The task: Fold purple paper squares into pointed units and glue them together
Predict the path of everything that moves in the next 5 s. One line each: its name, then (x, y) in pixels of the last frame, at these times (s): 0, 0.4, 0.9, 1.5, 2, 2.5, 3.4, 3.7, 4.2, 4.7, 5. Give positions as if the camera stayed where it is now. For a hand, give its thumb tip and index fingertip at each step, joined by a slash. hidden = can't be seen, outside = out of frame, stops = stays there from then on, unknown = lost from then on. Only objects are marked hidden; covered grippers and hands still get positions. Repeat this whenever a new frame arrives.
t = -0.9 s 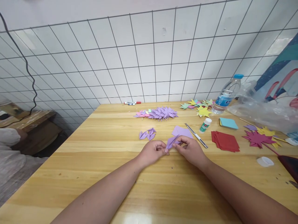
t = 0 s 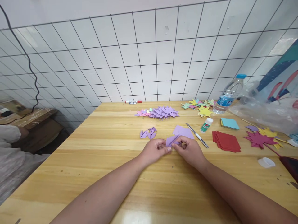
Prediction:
purple paper square: (172, 141) (171, 139) (172, 143) (170, 141) (172, 145) (175, 145) (175, 145) (175, 144) (175, 147) (174, 152) (174, 151)
left hand: (172, 149)/(171, 149) (170, 147)/(169, 149) (170, 148)/(170, 150) (169, 146)/(169, 148) (168, 151)/(165, 154) (168, 149)/(167, 152) (169, 147)/(168, 149) (167, 142)/(167, 147) (170, 150)/(168, 154) stops
right hand: (173, 144)/(174, 147) (173, 145)/(176, 133) (170, 148)/(169, 146) (174, 142)/(172, 148) (173, 148)/(173, 138) (176, 147)/(173, 137) (175, 148)/(174, 140) (176, 147)/(175, 139) (174, 149)/(172, 145) (174, 148)/(170, 149) (176, 148)/(173, 149)

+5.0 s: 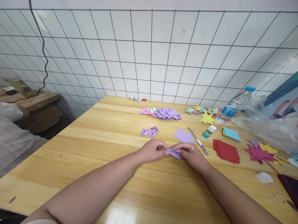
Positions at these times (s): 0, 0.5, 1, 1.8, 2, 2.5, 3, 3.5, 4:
purple paper square: (174, 153) (172, 153) (173, 153) (173, 155) (173, 155) (174, 152) (174, 147) (169, 155) (169, 161)
left hand: (170, 152)/(169, 154) (170, 151)/(168, 154) (169, 150)/(169, 153) (167, 152)/(168, 154) (167, 151)/(167, 154) (166, 148)/(166, 151) (170, 146)/(168, 148) (170, 151)/(162, 157) (169, 158)/(161, 160)
right hand: (176, 150)/(172, 151) (174, 150)/(169, 147) (173, 149)/(170, 149) (171, 152)/(171, 153) (171, 151)/(171, 153) (177, 148)/(174, 150) (177, 144)/(176, 145) (172, 148)/(170, 148) (173, 147)/(173, 152)

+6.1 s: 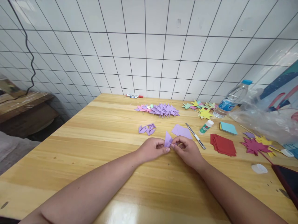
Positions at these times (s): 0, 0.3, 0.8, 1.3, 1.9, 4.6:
left hand: (170, 148)/(166, 154) (169, 146)/(166, 153) (169, 146)/(166, 154) (169, 147)/(167, 150) (168, 143)/(166, 149) (166, 145)/(165, 145)
right hand: (171, 144)/(172, 146) (171, 145)/(172, 137) (170, 146)/(172, 147) (169, 148)/(174, 151) (171, 145)/(173, 150) (174, 151)/(169, 132)

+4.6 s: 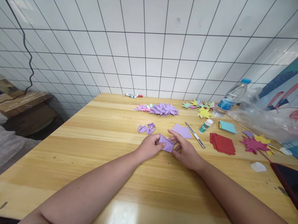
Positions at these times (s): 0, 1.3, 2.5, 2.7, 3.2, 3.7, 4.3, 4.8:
purple paper square: (166, 144) (168, 141) (169, 143) (169, 145) (168, 146) (169, 149) stops
left hand: (166, 144)/(165, 144) (167, 144)/(165, 148) (167, 146)/(164, 148) (168, 150)/(166, 151) (168, 146)/(166, 148) stops
right hand: (174, 151)/(168, 131) (172, 140)/(170, 143) (172, 141)/(173, 143) (172, 144)/(171, 145) (170, 145)/(171, 145) (171, 145)/(168, 145) (174, 147)/(167, 148) (169, 145)/(169, 150)

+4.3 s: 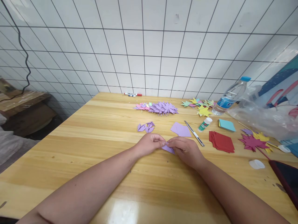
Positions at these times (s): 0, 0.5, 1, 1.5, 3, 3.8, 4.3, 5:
purple paper square: (168, 148) (168, 149) (168, 149) (168, 151) (168, 140) (169, 141) stops
left hand: (168, 143)/(167, 145) (166, 144)/(166, 146) (166, 145)/(166, 146) (166, 146)/(166, 148) (164, 138)/(164, 139) (167, 144)/(165, 146) stops
right hand: (173, 145)/(166, 147) (168, 144)/(168, 148) (169, 143)/(169, 150) (169, 146)/(170, 151) (174, 143)/(174, 129) (171, 143)/(172, 130) (170, 142)/(172, 145) (174, 138)/(171, 136)

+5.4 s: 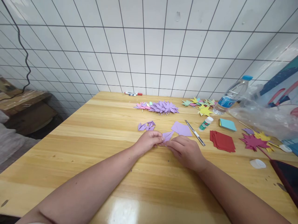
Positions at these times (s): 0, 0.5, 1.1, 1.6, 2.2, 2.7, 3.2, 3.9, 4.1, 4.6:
purple paper square: (167, 138) (167, 138) (168, 137) (169, 137) (169, 137) (169, 138) (169, 138) (169, 139) (170, 139) (170, 144)
right hand: (171, 147)/(165, 145) (172, 145)/(168, 144) (170, 143)/(169, 144) (169, 141)/(171, 143) (168, 141)/(171, 135) (168, 142)/(173, 146) (168, 142)/(172, 146) (168, 143)/(172, 147) (168, 143)/(173, 148) (169, 142)/(170, 145)

